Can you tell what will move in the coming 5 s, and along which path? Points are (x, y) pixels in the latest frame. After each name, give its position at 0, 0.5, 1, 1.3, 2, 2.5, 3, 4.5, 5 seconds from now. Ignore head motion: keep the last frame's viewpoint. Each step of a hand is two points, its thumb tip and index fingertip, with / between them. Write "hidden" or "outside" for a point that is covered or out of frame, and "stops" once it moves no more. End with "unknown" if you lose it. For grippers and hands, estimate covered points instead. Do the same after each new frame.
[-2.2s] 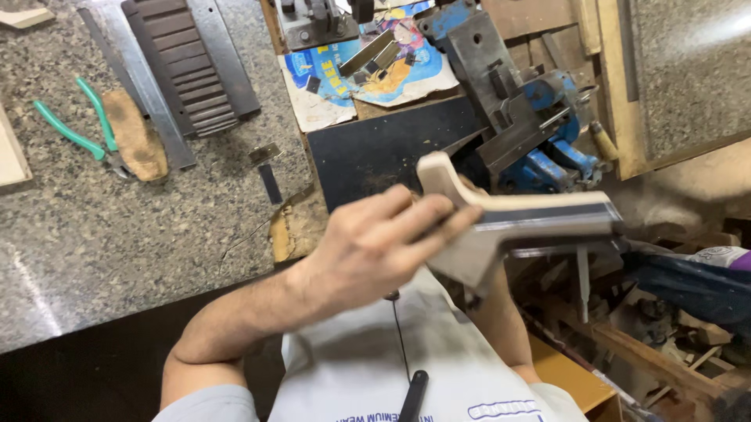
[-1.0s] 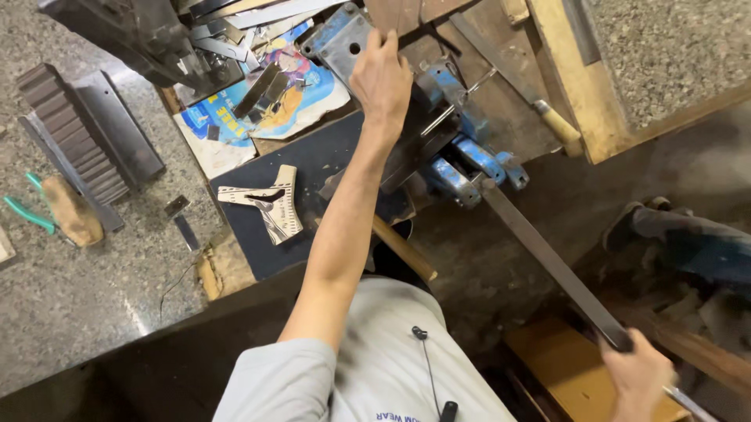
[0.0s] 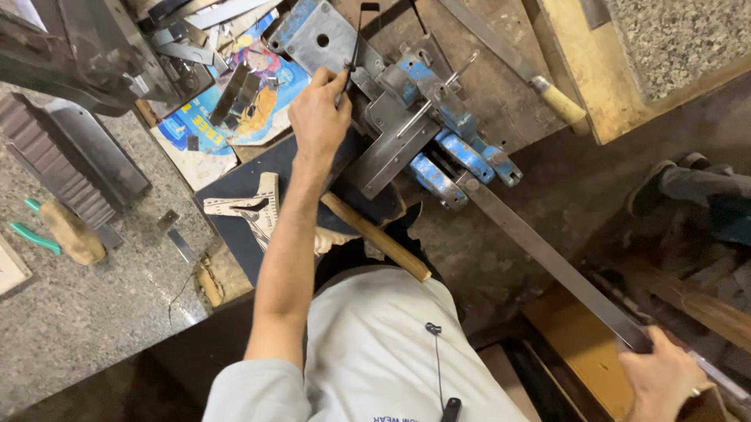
bent steel strip: (352, 59) (350, 70) (356, 78) (357, 75) (347, 82) (343, 81) (353, 69) (340, 8) (227, 181)
long steel lever of the blue bender: (557, 265) (550, 257) (545, 254) (551, 260) (542, 263) (544, 266) (549, 261) (537, 238) (519, 260)
left hand: (345, 95)/(348, 73) (339, 99)/(348, 74) (342, 102)/(351, 81) (341, 99)/(351, 79) (341, 91)/(350, 76) (334, 89)/(338, 80) (337, 84)/(343, 72) (332, 45)/outside (276, 242)/(241, 229)
right hand: (634, 341)/(648, 334) (589, 311)/(608, 315) (580, 308)/(599, 306) (582, 311)/(600, 311) (580, 315)/(597, 318) (578, 317)/(598, 313) (577, 316)/(595, 315) (537, 277)/(566, 263) (249, 216)/(235, 183)

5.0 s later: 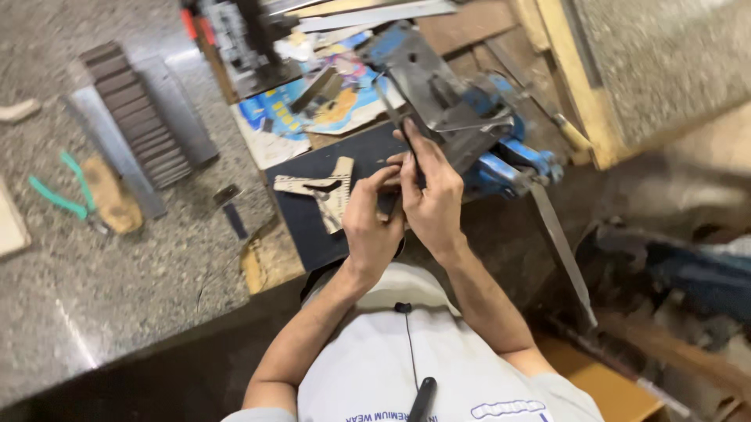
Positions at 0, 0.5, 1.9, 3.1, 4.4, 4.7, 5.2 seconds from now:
Y-shaped wooden template: (329, 190) (329, 190) (366, 194) (361, 203) (369, 189) stops
bent steel strip: (397, 123) (299, 196) (261, 208) (317, 203) (325, 187) (328, 186) (330, 184)
left hand: (406, 191)/(396, 168) (267, 202)/(253, 177) (222, 219)/(224, 195) (305, 237)/(300, 200) (310, 208)/(302, 180) (309, 207)/(303, 178) (331, 209)/(299, 172)
right hand: (408, 156)/(413, 122) (328, 213)/(314, 197) (387, 190)/(392, 174) (370, 170)/(381, 143) (383, 149)/(383, 125) (383, 151)/(384, 129) (394, 146)/(399, 123)

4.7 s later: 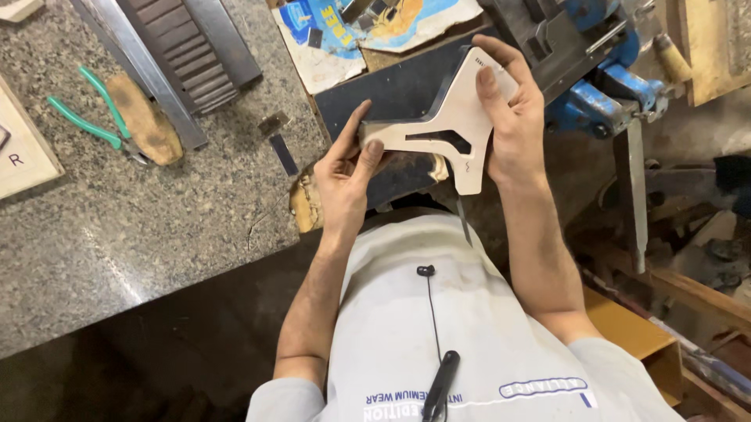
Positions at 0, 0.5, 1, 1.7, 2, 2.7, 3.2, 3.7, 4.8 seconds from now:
Y-shaped wooden template: (455, 127) (461, 124) (465, 123) (464, 112) (461, 111) (456, 112) (467, 126) (473, 138) (478, 144)
bent steel strip: (401, 120) (404, 117) (406, 121) (402, 111) (401, 112) (396, 112) (407, 127) (406, 134) (418, 140)
left hand: (378, 146)/(366, 107) (405, 150)/(364, 99) (400, 154)/(360, 105) (392, 138)/(359, 89) (389, 135)/(366, 90) (382, 132)/(356, 92) (400, 153)/(376, 110) (399, 158)/(375, 116) (434, 180)/(394, 129)
right hand: (486, 77)/(480, 45) (498, 70)/(501, 38) (503, 69)/(506, 31) (501, 53)/(493, 29) (495, 52)/(489, 31) (487, 55)/(487, 29) (500, 84)/(506, 46) (495, 91)/(493, 58) (517, 71)/(497, 74)

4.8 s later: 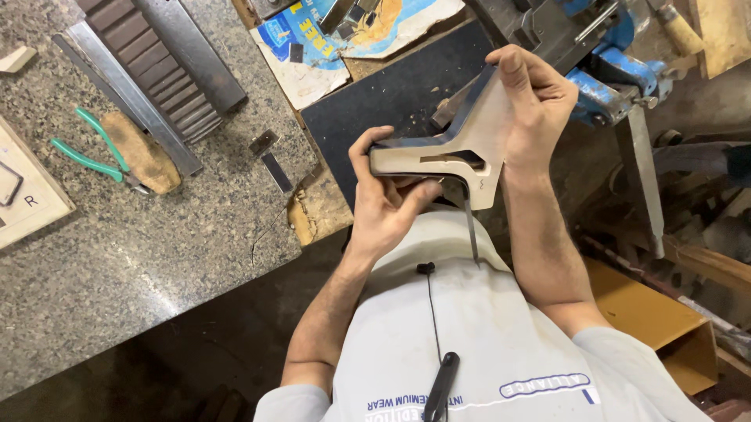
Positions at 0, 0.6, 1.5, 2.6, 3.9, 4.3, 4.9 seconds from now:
Y-shaped wooden template: (469, 143) (469, 145) (469, 138) (441, 130) (436, 86) stops
bent steel strip: (411, 141) (409, 141) (413, 134) (401, 132) (426, 87) (476, 61) (575, 125)
left hand: (430, 181)/(386, 132) (431, 172)/(390, 131) (425, 172)/(388, 129) (394, 161)/(376, 134) (395, 167)/(383, 158) (499, 119)/(487, 103) (539, 146)/(566, 90)
right hand: (509, 60)/(491, 63) (514, 55)/(487, 67) (511, 48)/(481, 62) (464, 67)/(462, 48) (461, 137)/(470, 99) (487, 148)/(496, 107) (612, 142)/(622, 108)

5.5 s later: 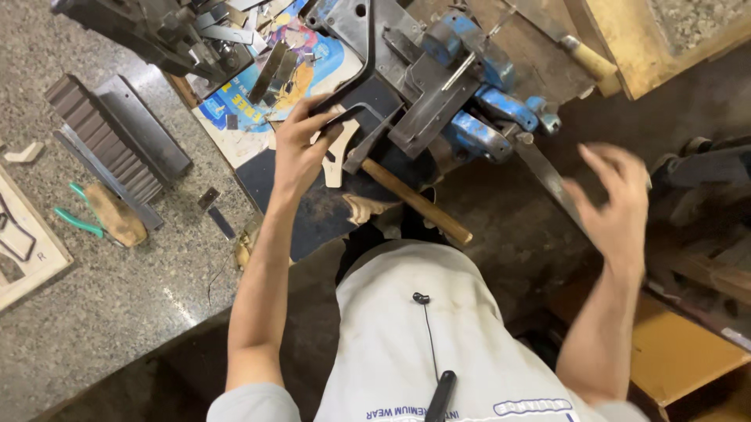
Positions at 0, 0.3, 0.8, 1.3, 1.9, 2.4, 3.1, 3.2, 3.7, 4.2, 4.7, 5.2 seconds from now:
bent steel strip: (346, 89) (345, 64) (364, 56) (371, 61) (382, 55) (382, 51) (378, 57) (384, 59) (389, 51) (388, 46) (366, 6) (267, 254)
long steel lever of the blue bender: (557, 188) (566, 211) (616, 247) (617, 257) (603, 251) (575, 236) (567, 231) (580, 241) (577, 234) (581, 225) (584, 225) (548, 224)
left hand: (341, 128)/(341, 109) (347, 95)/(349, 75) (354, 81)/(353, 69) (358, 85)/(352, 73) (376, 61)/(379, 50) (376, 63)/(378, 52) (370, 68)/(375, 58) (366, 66)/(375, 55) (364, 60)/(383, 45) (358, 64)/(382, 43) (345, 55)/(354, 4) (286, 242)/(295, 206)
right hand: (563, 190)/(585, 160) (592, 264)/(612, 265) (686, 320)/(703, 326) (683, 331)/(700, 332) (677, 328)/(693, 320) (616, 285)/(634, 286) (609, 283)/(629, 282) (618, 287)/(637, 289) (610, 282)/(628, 286) (617, 278)/(634, 277) (603, 275)/(627, 266) (293, 226)/(251, 212)

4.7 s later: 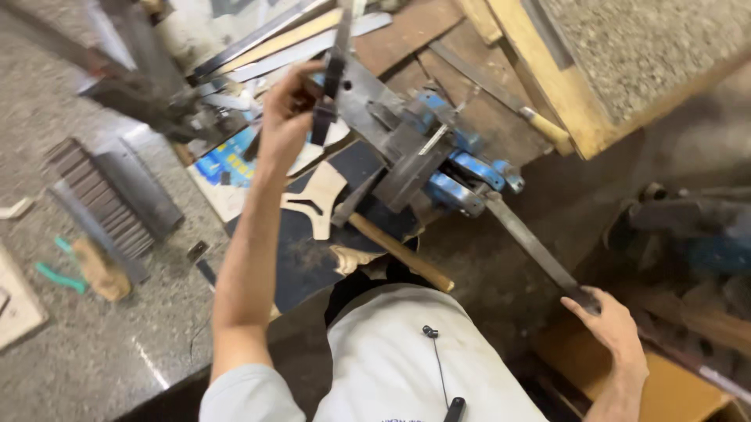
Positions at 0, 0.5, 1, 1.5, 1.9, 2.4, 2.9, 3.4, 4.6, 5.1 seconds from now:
Y-shaped wooden template: (317, 198) (317, 198) (317, 198) (311, 184) (286, 210) (223, 238) (233, 233) (220, 237) (229, 226) (233, 226)
bent steel strip: (332, 80) (249, 300) (215, 246) (198, 255) (188, 259) (190, 247) (196, 244) (178, 246) (188, 230) (192, 230)
long steel lever of the blue bender: (542, 254) (504, 253) stops
left hand: (316, 118)/(321, 79) (267, 288)/(275, 252) (195, 270)/(202, 252) (178, 270)/(181, 255) (167, 281)/(172, 258) (164, 282)/(164, 248) (197, 269)/(175, 238) (204, 267)/(145, 240) (223, 256)/(154, 228) (223, 255)/(160, 228)
right hand: (565, 298)/(585, 289) (274, 269)/(236, 258) (255, 253)/(240, 240) (308, 204)/(316, 146) (285, 208)/(290, 170) (238, 228)/(240, 183) (234, 226)/(235, 175) (224, 231)/(234, 183) (226, 219)/(242, 174) (226, 220)/(243, 176)

